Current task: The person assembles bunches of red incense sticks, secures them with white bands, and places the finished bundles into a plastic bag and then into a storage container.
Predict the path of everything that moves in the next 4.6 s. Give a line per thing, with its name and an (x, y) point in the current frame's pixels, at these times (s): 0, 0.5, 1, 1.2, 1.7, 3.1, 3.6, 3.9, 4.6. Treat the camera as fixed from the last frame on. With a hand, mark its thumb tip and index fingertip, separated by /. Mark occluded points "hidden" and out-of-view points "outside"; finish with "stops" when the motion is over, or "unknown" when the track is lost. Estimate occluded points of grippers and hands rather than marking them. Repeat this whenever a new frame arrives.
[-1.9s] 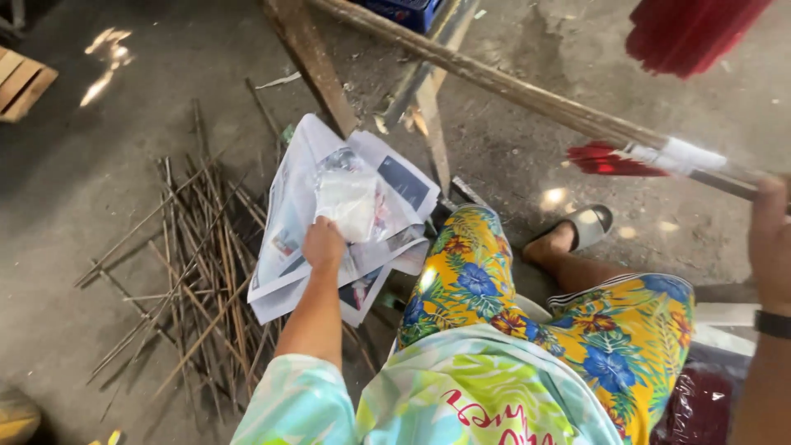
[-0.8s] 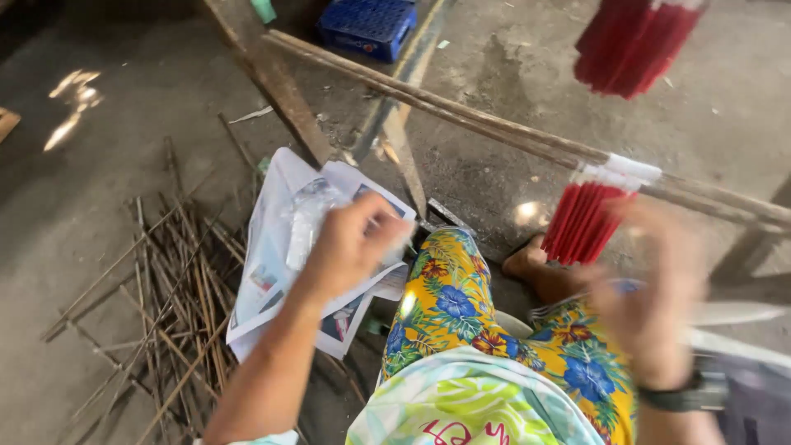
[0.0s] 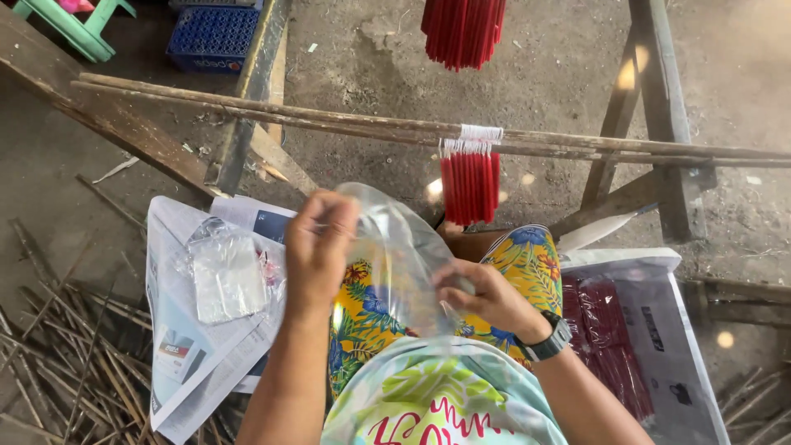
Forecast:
clear plastic bag: (395, 260) (416, 227) (461, 271) (499, 238) (524, 245) (497, 238) (457, 262) (453, 256) (452, 253)
bunch of red sticks: (470, 185) (470, 185) (470, 185) (470, 185) (479, 165) (430, 186) (441, 183) (431, 184) (433, 186)
long wooden rod: (445, 143) (445, 143) (445, 143) (445, 143) (449, 149) (407, 140) stops
left hand: (350, 207)/(354, 218) (402, 246)/(384, 235) (445, 264)/(436, 271) (441, 236)/(437, 233) (427, 137)/(427, 146) (445, 200)/(447, 187) (461, 180)/(457, 167) (448, 181)/(439, 170) (450, 182)/(439, 172)
right hand: (437, 296)/(433, 286) (472, 274)/(476, 282) (487, 266)/(498, 269) (520, 252)/(524, 244) (525, 249)/(518, 244) (532, 222)/(529, 217) (458, 240)/(459, 229) (466, 248)/(465, 239) (466, 234)/(465, 236)

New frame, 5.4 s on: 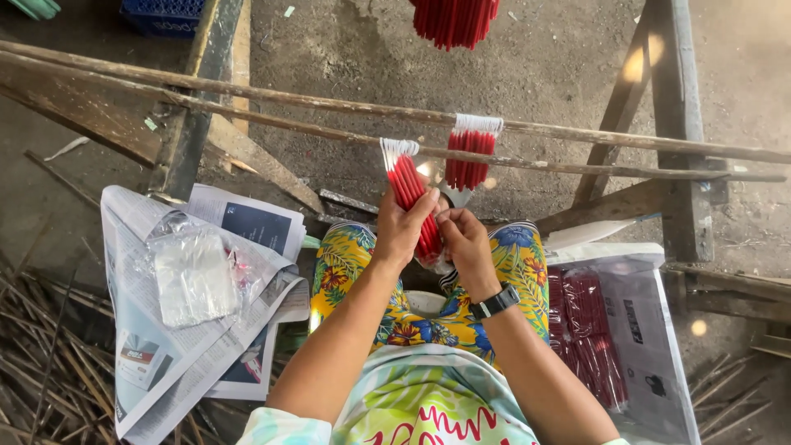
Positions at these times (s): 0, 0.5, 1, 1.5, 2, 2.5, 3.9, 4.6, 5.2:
clear plastic bag: (435, 253) (430, 258) (413, 254) (404, 246) (401, 225) (403, 229) (414, 218) (437, 225) (457, 230)
bunch of red sticks: (414, 200) (410, 205) (400, 204) (402, 199) (400, 190) (405, 188) (411, 177) (421, 183) (447, 182)
bunch of red sticks: (470, 155) (470, 155) (470, 155) (470, 155) (470, 155) (470, 155) (470, 155) (470, 155) (439, 132)
left hand: (440, 192)/(429, 182) (399, 203)/(409, 173) (381, 241)/(390, 224) (379, 240)/(386, 236) (375, 217)/(377, 213) (382, 238)/(379, 231) (386, 176)/(388, 176) (423, 167)/(422, 149) (458, 149)/(455, 141)
right hand: (444, 220)/(441, 223) (428, 236)/(415, 220) (410, 227)/(393, 214) (411, 220)/(397, 214) (417, 219)/(407, 206) (394, 225)/(408, 212) (425, 197)/(420, 186) (457, 213)/(455, 216) (488, 218)/(480, 222)

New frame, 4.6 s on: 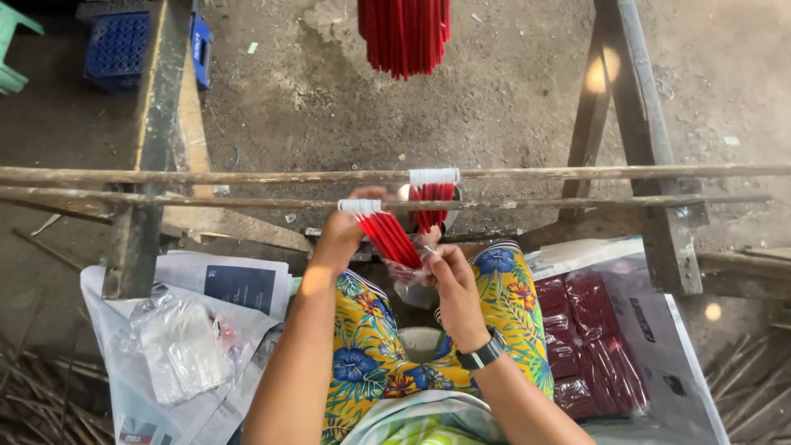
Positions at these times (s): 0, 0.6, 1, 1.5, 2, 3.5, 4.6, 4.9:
clear plastic bag: (414, 272) (435, 276) (433, 241) (436, 241) (429, 255) (428, 256) (419, 238) (410, 287)
bunch of red sticks: (388, 237) (409, 243) (422, 233) (422, 233) (422, 233) (428, 232) (397, 265) (395, 342)
bunch of red sticks: (431, 203) (401, 177) (389, 245) (384, 244) (391, 222) (385, 209) (403, 224) (405, 270)
long wooden rod: (377, 205) (377, 205) (377, 205) (377, 205) (377, 205) (377, 205) (386, 192) (387, 221)
long wooden rod: (395, 177) (368, 165) (333, 181) (334, 178) (311, 170) (320, 175) (333, 190) (344, 218)
left hand: (389, 217)/(388, 196) (424, 192)/(419, 184) (407, 212)/(405, 226) (412, 227)/(405, 221) (404, 195)/(391, 198) (412, 196)/(393, 194) (371, 235)/(350, 213) (337, 198)/(331, 207)
right hand: (433, 256)/(431, 261) (464, 260)/(458, 264) (441, 246)/(441, 246) (441, 249)/(444, 245) (427, 256)/(429, 250) (431, 261)/(423, 272) (448, 233)/(446, 250) (460, 270)/(455, 292)

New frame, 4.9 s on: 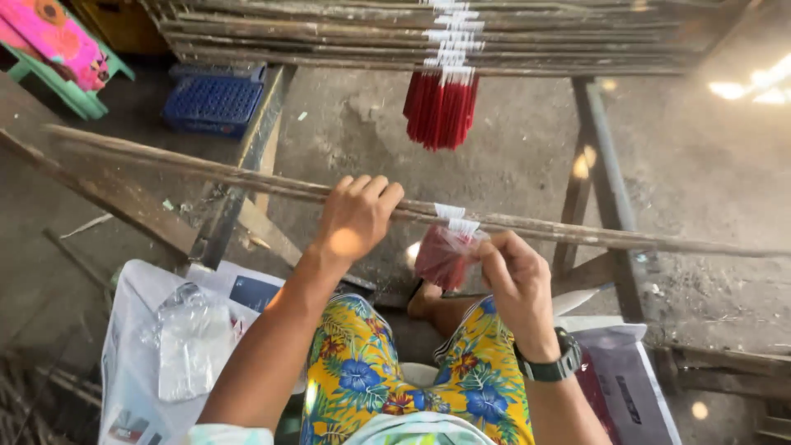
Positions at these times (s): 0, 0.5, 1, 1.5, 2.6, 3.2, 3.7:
clear plastic bag: (445, 257) outside outside outside outside (442, 418) (434, 410)
bunch of red sticks: (447, 257) outside outside outside outside outside outside
bunch of red sticks: (440, 250) outside outside outside outside (436, 413) (428, 406)
long wooden rod: (426, 220) (419, 444) (267, 437) outside outside outside hidden
long wooden rod: (402, 205) (385, 400) (232, 392) outside outside outside hidden
left hand: (390, 201)/(383, 207) (374, 376)/(373, 388) (383, 430)/(381, 422) outside outside outside (307, 405)/(293, 382)
right hand: (483, 246)/(477, 264) outside (446, 431)/(447, 423) outside (449, 435)/(464, 425) (469, 395)/(477, 376) (457, 393)/(444, 368)

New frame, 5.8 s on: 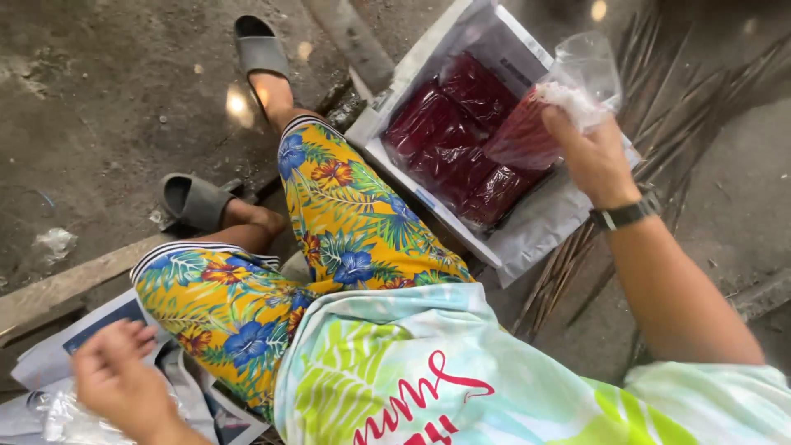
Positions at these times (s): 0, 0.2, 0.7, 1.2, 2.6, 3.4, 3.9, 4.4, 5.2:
clear plastic bag: (556, 105) (533, 125) (483, 176) (482, 161) hidden hidden hidden hidden hidden
bunch of red sticks: (534, 126) (525, 135) (483, 176) (482, 161) hidden hidden hidden hidden hidden
bunch of red sticks: (534, 126) (525, 135) (483, 176) (482, 161) hidden hidden hidden hidden hidden
pair of long wooden rods: hidden hidden hidden hidden hidden outside outside (2, 136) outside
bunch of red sticks: hidden hidden hidden hidden hidden outside (67, 267) (144, 139) (81, 237)
left hand: (104, 329)/(114, 330) (163, 288)/(170, 292) (194, 272)/(191, 274) (207, 280)/(201, 279) outside outside (10, 258)/outside outside outside
right hand: (544, 110)/(536, 114) (540, 112)/(542, 122) (455, 202)/(446, 194) (456, 183)/(451, 182) (432, 181)/(432, 171) (397, 164)/(392, 156) (7, 228)/outside (150, 65)/(132, 66) (54, 178)/outside

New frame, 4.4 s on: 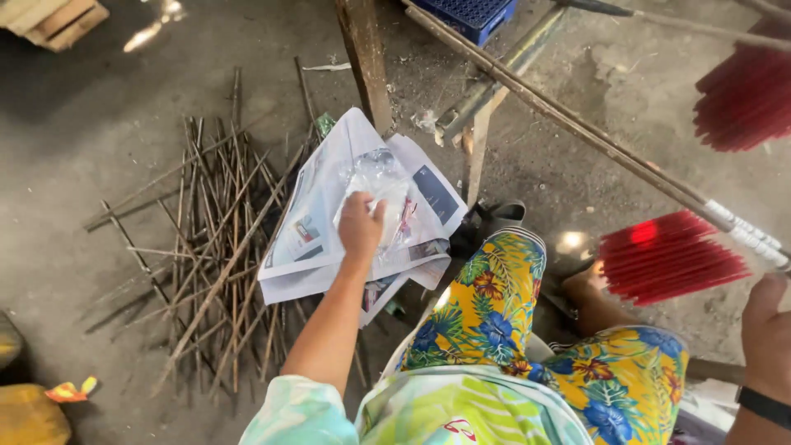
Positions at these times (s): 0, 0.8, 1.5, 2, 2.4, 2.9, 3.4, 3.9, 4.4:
pair of long wooden rods: (655, 177) (671, 190) (675, 193) (670, 191) (668, 197) (671, 194) (675, 194) (677, 200) (702, 194)
bunch of red sticks: (674, 256) (671, 260) (679, 257) (690, 242) (676, 276) (672, 250) (698, 256) (683, 270) (697, 246)
clear plastic bag: (377, 198) (373, 195) (373, 186) (366, 176) (366, 192) (372, 212) (374, 201) (371, 190) (389, 212)
left hand: (384, 202)/(371, 199) (364, 147)/(361, 152) (362, 117)/(368, 120) (343, 93)/(345, 96) (320, 133)/(328, 130) (371, 173)/(373, 183) (350, 154)/(357, 150) (329, 147)/(335, 144) (375, 175)/(376, 174)
right hand: (778, 284)/(782, 278) (771, 277)/outside (777, 274)/outside (770, 279)/outside (767, 286)/outside (771, 287)/outside (778, 288)/outside (774, 291)/outside (505, 265)/(501, 221)

